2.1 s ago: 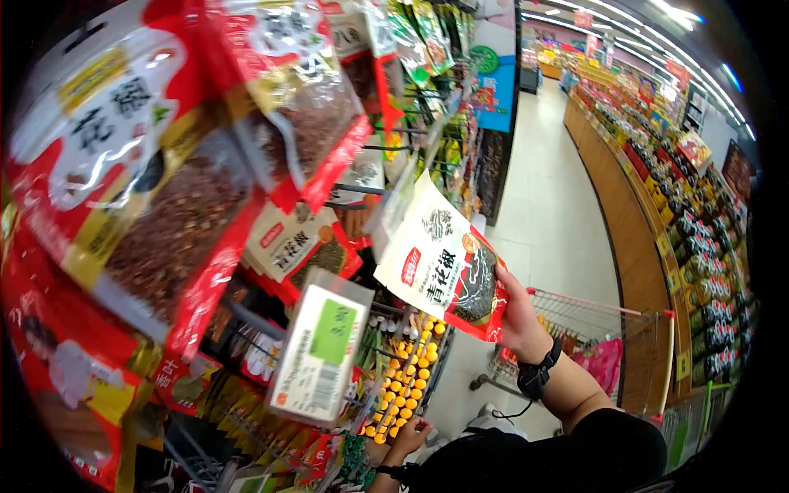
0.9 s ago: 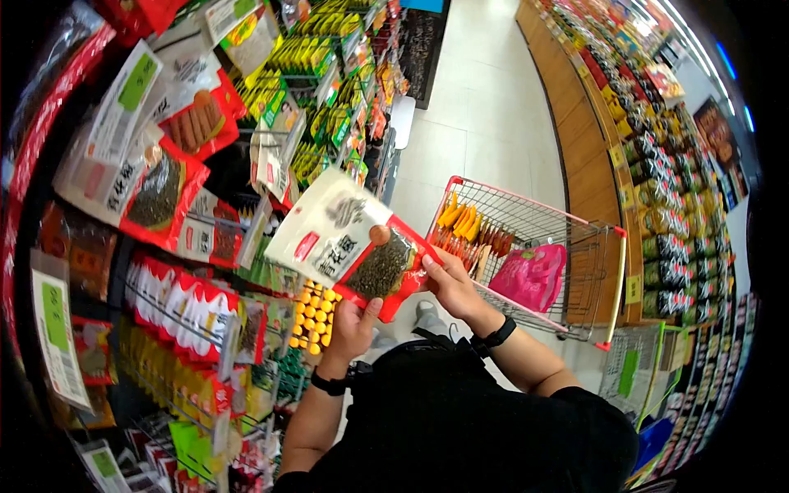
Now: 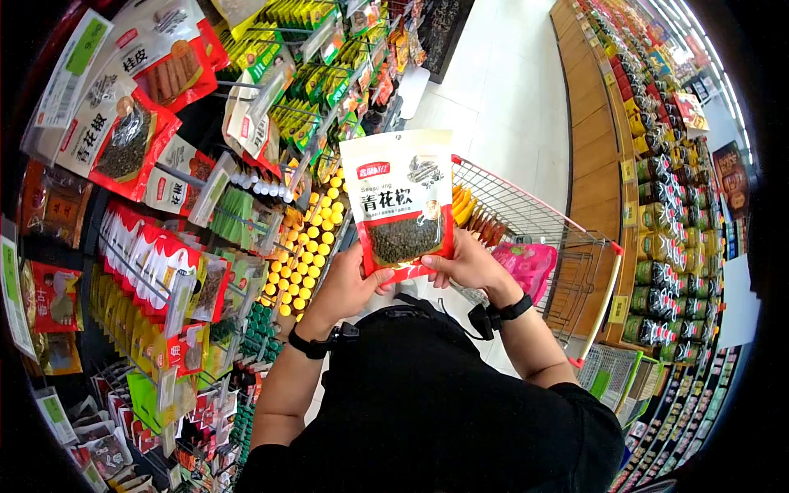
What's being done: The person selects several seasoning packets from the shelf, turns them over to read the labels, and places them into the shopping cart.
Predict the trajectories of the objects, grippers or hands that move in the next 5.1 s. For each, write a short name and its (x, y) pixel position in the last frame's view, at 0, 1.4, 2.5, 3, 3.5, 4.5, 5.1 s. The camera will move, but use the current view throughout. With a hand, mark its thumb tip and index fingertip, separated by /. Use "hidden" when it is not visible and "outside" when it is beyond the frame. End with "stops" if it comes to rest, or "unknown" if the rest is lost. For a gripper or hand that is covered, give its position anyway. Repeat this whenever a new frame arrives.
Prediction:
white and red green-peppercorn packet: (401, 206) (417, 225) (570, 417) (418, 238) (494, 214) (485, 263) (474, 261)
left hand: (389, 272)/(386, 245) (415, 295)/(402, 252) (438, 440)/(424, 410) (387, 248)/(390, 231) (421, 263)/(426, 230) (421, 288)/(414, 290) (401, 290)/(395, 293)
right hand: (424, 260)/(423, 255) (462, 279)/(445, 247) (599, 387)/(522, 365) (460, 217)/(438, 221) (499, 220)/(487, 211) (487, 259)/(486, 265) (473, 259)/(472, 266)

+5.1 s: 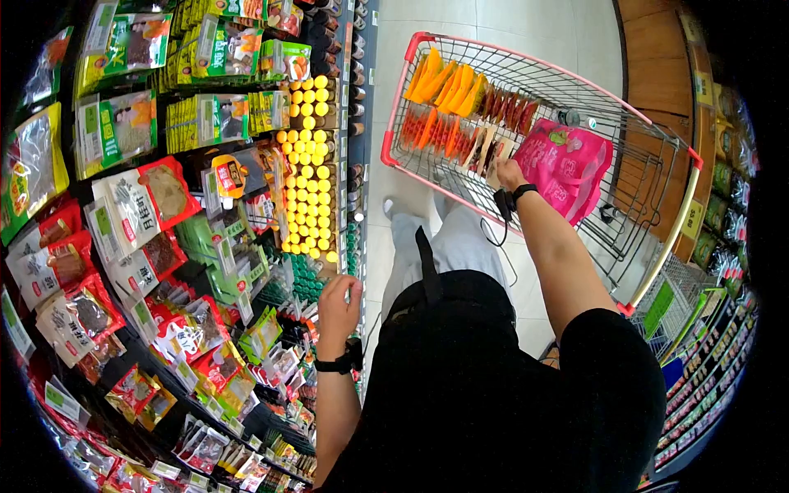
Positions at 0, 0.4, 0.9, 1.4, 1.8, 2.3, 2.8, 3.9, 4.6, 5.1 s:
white and red green-peppercorn packet: (79, 318) (79, 318) (79, 318) (80, 318) (80, 352) (113, 412) (326, 311) (485, 221) (396, 267) (298, 287)
left hand: (360, 283)/(356, 285) (343, 285)/(344, 284) (313, 285)/(323, 286) (299, 301)/(302, 296) (317, 285)/(321, 280) (328, 269)/(333, 263) (349, 307)/(354, 286) (465, 270)/(432, 222) (448, 301)/(421, 259) (339, 285)/(320, 247)
right hand: (496, 159)/(499, 166) (496, 158)/(494, 165) (170, 384)/(166, 378) (93, 306)/(79, 285) (103, 348)/(99, 335) (126, 407)/(106, 378) (373, 311)/(375, 291) (497, 232)/(492, 210) (434, 311)/(440, 238) (337, 317)/(353, 292)

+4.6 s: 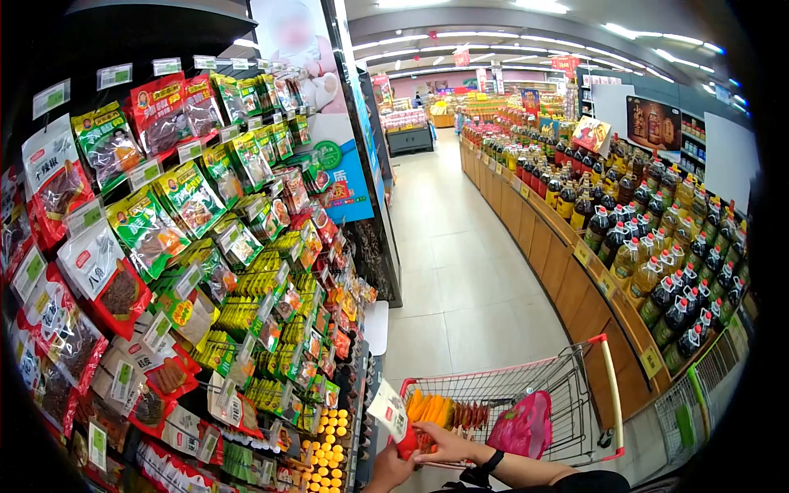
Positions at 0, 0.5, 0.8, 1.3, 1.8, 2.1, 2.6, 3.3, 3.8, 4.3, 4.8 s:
white and red green-peppercorn packet: (394, 419) (350, 448) (308, 463) (288, 467) (299, 452) (299, 450) (325, 435) (381, 431) (429, 441) (421, 430) (505, 417)
left hand: (423, 455)/(406, 439) (362, 473)/(352, 457) (322, 490)/(327, 478) outside/(298, 487) outside/(300, 478) (311, 481)/(306, 472) (335, 459)/(331, 450) (388, 468)/(385, 452) (390, 447)/(394, 442) (402, 450)/(398, 446) (426, 455)/(424, 452)
right hand: (415, 455)/(414, 429) (364, 467)/(373, 463) (331, 479)/(337, 472) outside/(302, 470) (311, 476)/(308, 467) (323, 466)/(315, 460) (349, 446)/(343, 434) (419, 444)/(407, 444) (421, 416)/(407, 411) (431, 410)/(431, 407) (503, 410)/(502, 406)

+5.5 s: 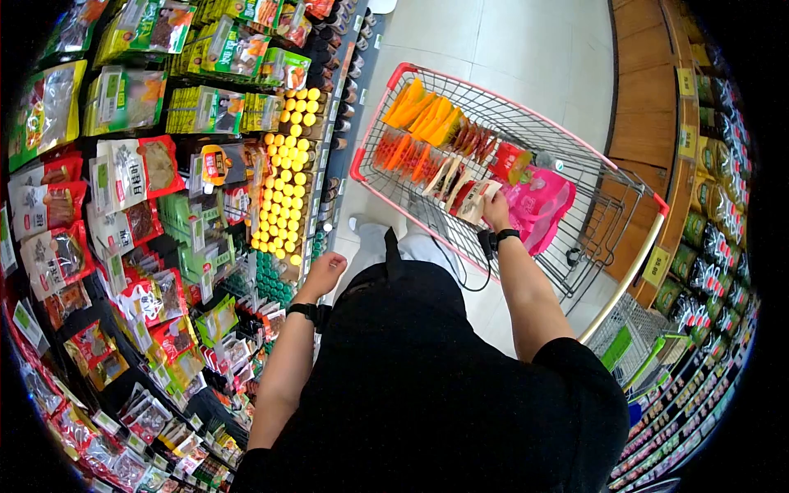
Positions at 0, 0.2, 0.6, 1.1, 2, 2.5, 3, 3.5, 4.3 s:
red and gold seasoning packet: (509, 164) (509, 164) (509, 164) (509, 164) (509, 164) (506, 158) (492, 152) (495, 152) hidden
left hand: (346, 264)/(344, 261) (343, 268)/(341, 267) (343, 266)/(341, 264) (345, 260)/(344, 258) (353, 257)/(351, 255) (353, 262)/(351, 259) (352, 268)/(351, 266) (347, 267)/(346, 265) (304, 306)/(306, 309)
right hand: (484, 194)/(488, 190) (481, 192)/(484, 189) (474, 196)/(471, 189) (478, 197)/(480, 193) (485, 185)/(487, 188) (512, 166)/(512, 164) (500, 153)/(495, 153) (505, 163)/(507, 167) (102, 347)/(99, 338)

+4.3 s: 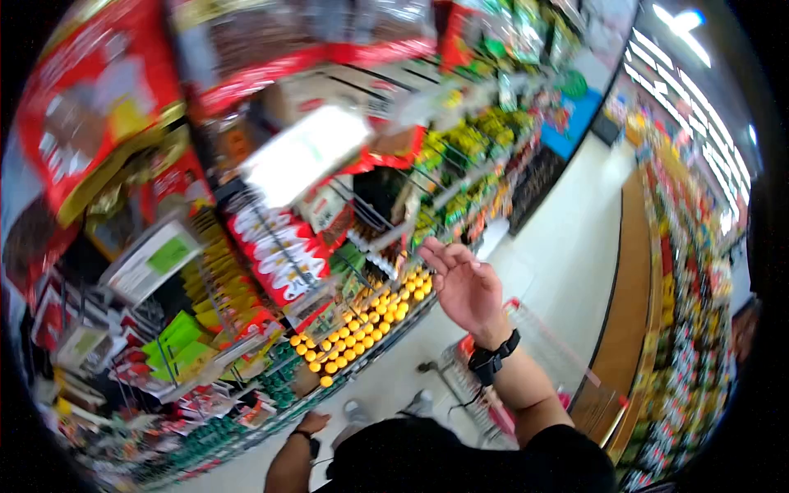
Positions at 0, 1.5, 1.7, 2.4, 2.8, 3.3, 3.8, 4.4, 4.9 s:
white and red green-peppercorn packet: (323, 123) (448, 215) (396, 332) (355, 383) (348, 374) (330, 363) (354, 363) (388, 363) (429, 356)
left hand: (333, 418)/(325, 423) (309, 415)/(311, 423) (320, 407)/(318, 416) (351, 397)/(350, 372) (344, 381)/(340, 361) (341, 401)/(335, 374) (361, 414)/(361, 387) (384, 398)/(389, 379) (430, 381)/(429, 372)
right hand: (475, 261)/(450, 251) (442, 307)/(432, 288) (429, 377)/(421, 328) (390, 407)/(383, 424) (375, 400)/(364, 388) (360, 393)/(368, 368) (351, 406)/(353, 370) (397, 392)/(393, 378) (456, 386)/(450, 376)

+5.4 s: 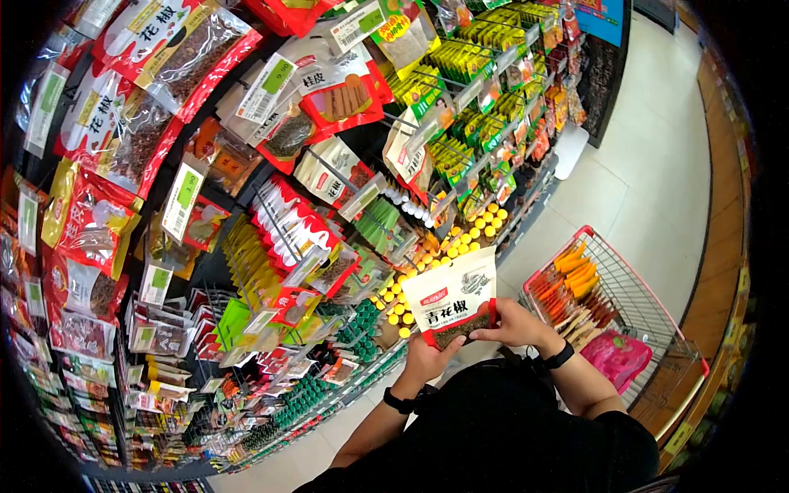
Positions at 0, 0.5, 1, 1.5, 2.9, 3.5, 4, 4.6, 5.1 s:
white and red green-peppercorn packet: (452, 302) (479, 299) (506, 297) (519, 295) (516, 301) (453, 315) (415, 327) (408, 331) (406, 322)
left hand: (462, 337)/(459, 324) (489, 339)/(483, 322) (514, 339)/(509, 322) (527, 343)/(522, 321) (517, 349)/(509, 326) (460, 357)/(453, 339) (423, 367)/(418, 351) (408, 365)/(404, 348) (405, 356)/(400, 341)
right hand: (474, 339)/(471, 313) (506, 335)/(495, 312) (526, 329)/(518, 311) (535, 328)/(529, 314) (542, 300)/(536, 285) (467, 244)/(448, 202) (308, 132)/(267, 68) (287, 118)/(248, 65) (287, 120)/(262, 68)

